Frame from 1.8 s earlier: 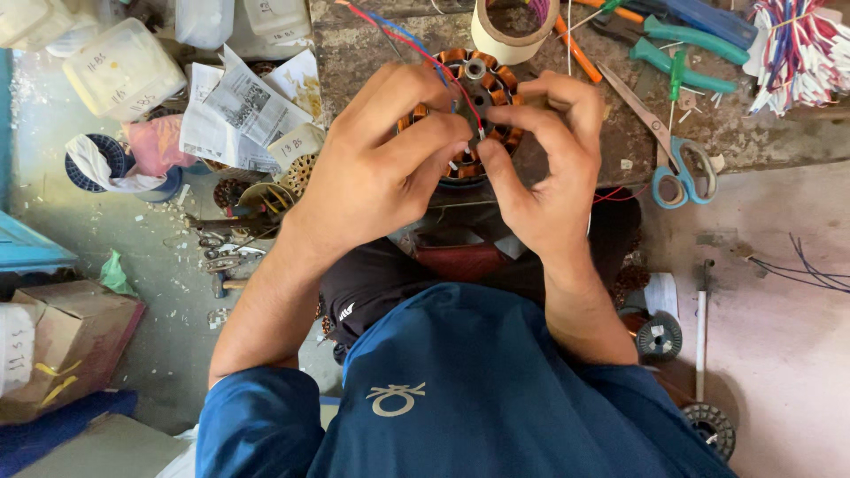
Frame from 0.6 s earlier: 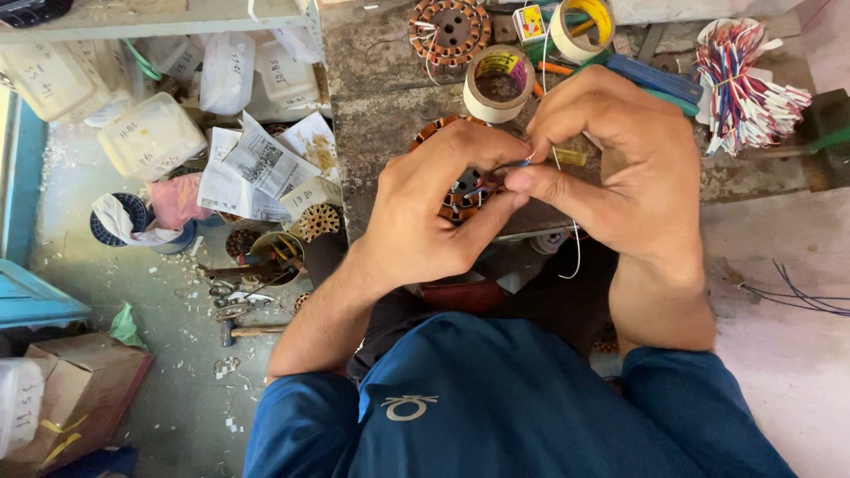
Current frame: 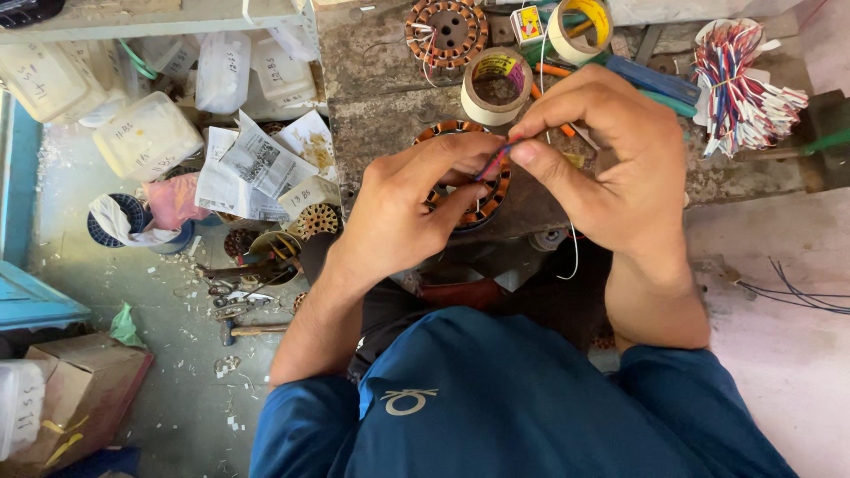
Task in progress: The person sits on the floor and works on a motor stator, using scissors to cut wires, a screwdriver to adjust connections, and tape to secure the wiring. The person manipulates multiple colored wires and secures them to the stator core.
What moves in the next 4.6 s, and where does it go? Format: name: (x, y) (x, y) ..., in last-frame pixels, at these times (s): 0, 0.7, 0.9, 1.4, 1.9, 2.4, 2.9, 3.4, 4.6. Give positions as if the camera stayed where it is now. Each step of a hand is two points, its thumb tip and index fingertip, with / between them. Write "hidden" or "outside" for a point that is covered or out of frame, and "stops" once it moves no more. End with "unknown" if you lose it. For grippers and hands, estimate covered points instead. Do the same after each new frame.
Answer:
red, blue and black lead wires: (497, 155) (483, 159) (488, 153) (498, 146) (520, 168) (551, 184) (578, 197) (576, 205) hidden
left hand: (479, 190)/(493, 143) (462, 180)/(479, 147) (480, 159)/(483, 139) (471, 146)/(469, 137) (529, 171)/(527, 162) (551, 190)/(568, 163) (560, 205)/(572, 184) (561, 197)/(571, 189) (551, 222)/(568, 205)
right hand: (518, 147)/(531, 131) (503, 170)/(513, 162) (505, 170)/(517, 160) (515, 159)/(528, 153) (574, 171)/(555, 151) (586, 177)/(594, 167) (594, 183)/(602, 182) (588, 219)/(587, 220) (580, 213)/(588, 203)

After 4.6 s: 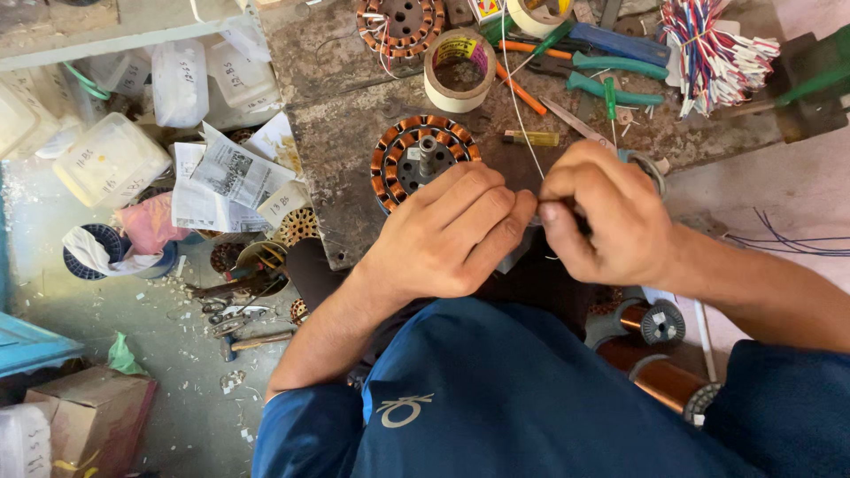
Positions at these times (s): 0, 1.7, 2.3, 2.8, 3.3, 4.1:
red, blue and black lead wires: hidden (420, 232) (411, 214) (455, 174) (458, 194) (454, 201)
left hand: (511, 217)/(523, 200) (396, 253)/(394, 243) (400, 223)/(409, 215) (451, 176)/(441, 169) (448, 185)/(438, 178) (456, 198)/(433, 184)

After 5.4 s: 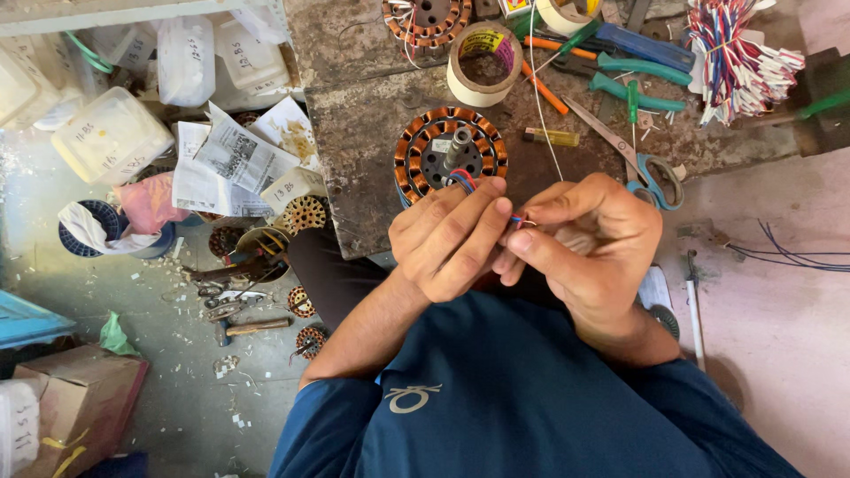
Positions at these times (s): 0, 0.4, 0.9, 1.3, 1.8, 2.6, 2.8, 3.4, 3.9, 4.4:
red, blue and black lead wires: (489, 199) (484, 199) (481, 204) (478, 215) (478, 221) (472, 217) (472, 218) (477, 222) (489, 209) (517, 204)
left hand: (517, 221)/(498, 196) (507, 216)/(492, 200) (503, 225)/(480, 203) (508, 240)/(485, 224) (507, 239)/(492, 236) (490, 233)/(480, 239) (489, 246)/(483, 242) (515, 271)/(490, 252) (502, 243)/(499, 222) (518, 220)/(503, 197)
right hand: (522, 230)/(541, 216) (520, 230)/(539, 212) (515, 246)/(531, 234) (507, 256)/(521, 232) (512, 262)/(527, 244) (526, 262)/(538, 247) (518, 261)/(531, 246) (517, 264)/(547, 250) (518, 243)/(531, 229) (524, 191)/(533, 182)

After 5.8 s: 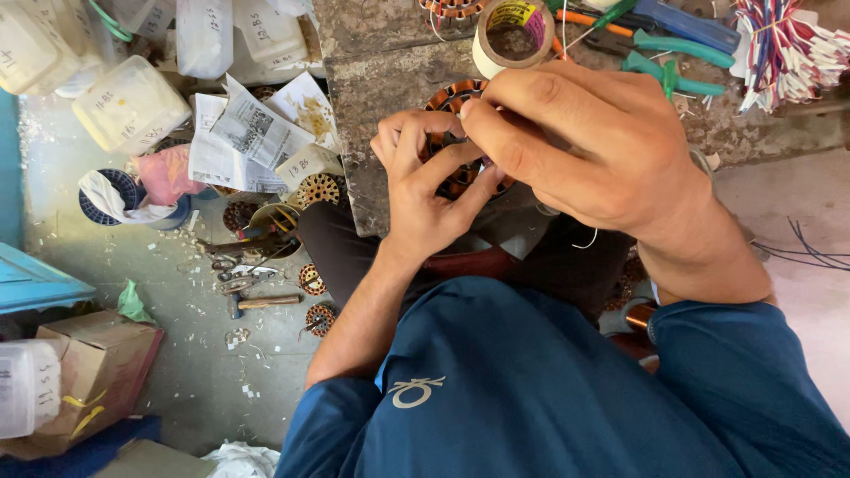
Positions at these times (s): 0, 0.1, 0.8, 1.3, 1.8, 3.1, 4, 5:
red, blue and black lead wires: (489, 159) (491, 157) (498, 138) (522, 107) (534, 118) (518, 121) (517, 127) (493, 151)
left hand: (498, 170)/(485, 149) (498, 170)/(487, 150) (497, 177)/(487, 150) (482, 168)/(487, 149) (485, 169)/(491, 157) (489, 177)/(490, 166) (487, 174)/(488, 164) (485, 171)/(481, 160)
right hand: (498, 144)/(482, 113) (506, 126)/(491, 104) (512, 98)/(506, 85) (555, 151)/(556, 119) (535, 167)/(533, 158) (506, 161)/(507, 147) (505, 166)/(511, 155) (495, 155)/(501, 144)

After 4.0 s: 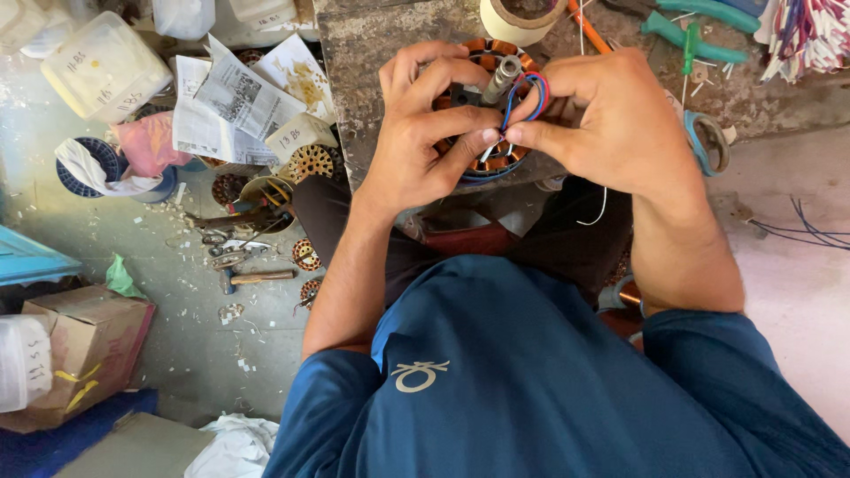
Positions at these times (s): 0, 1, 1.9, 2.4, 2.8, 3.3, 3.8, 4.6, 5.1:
red, blue and black lead wires: (529, 86) (502, 113) (511, 146) (504, 155) (524, 166) (519, 173) (520, 175) (516, 162) (516, 174)
right hand: (514, 131)/(520, 118) (505, 117)/(511, 105) (533, 197)/(543, 188) (522, 182)/(540, 160) (554, 195)/(561, 186) (496, 185)/(527, 156) (511, 173)/(523, 171) (502, 176)/(513, 171) (502, 208)/(518, 186)

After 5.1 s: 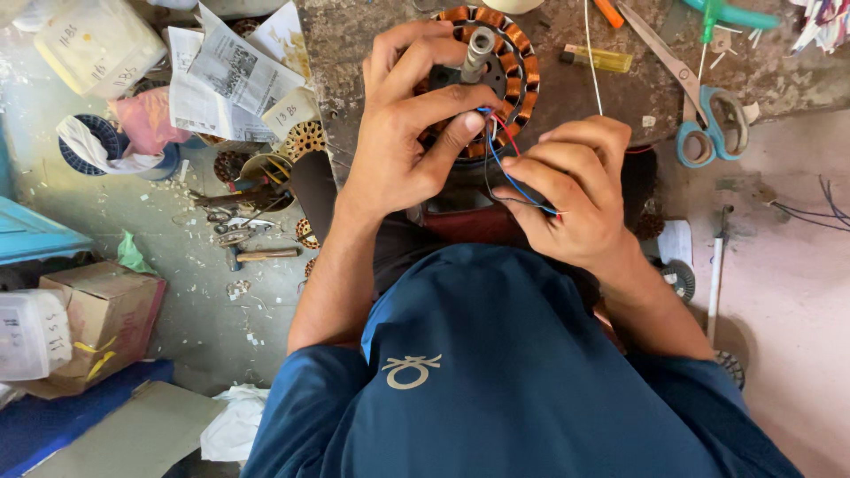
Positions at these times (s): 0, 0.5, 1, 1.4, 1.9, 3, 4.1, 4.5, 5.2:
copper-wound motor stator with shaft: (471, 82) (470, 77) (481, 94) (480, 90) (491, 94) (480, 91) (483, 95) (483, 92) (520, 76)
red, blue and black lead wires: (509, 162) (500, 168) (574, 168) outside (512, 16) (550, 141) (472, 42) (470, 35) (553, 139)
left hand: (483, 125)/(490, 103) (480, 114)/(485, 102) (465, 120)/(513, 23) (483, 105)/(518, 26) (486, 108)/(507, 62) (478, 109)/(509, 65) (476, 101)/(505, 63) (484, 99)/(508, 64) (548, 144)/(573, 105)
right hand: (494, 198)/(511, 175) (496, 198)/(508, 191) (499, 140)/(506, 127) (510, 106)/(552, 58) (466, 160)/(497, 109) (495, 108)/(525, 103) (483, 143)/(494, 99) (478, 144)/(493, 103) (546, 144)/(561, 117)

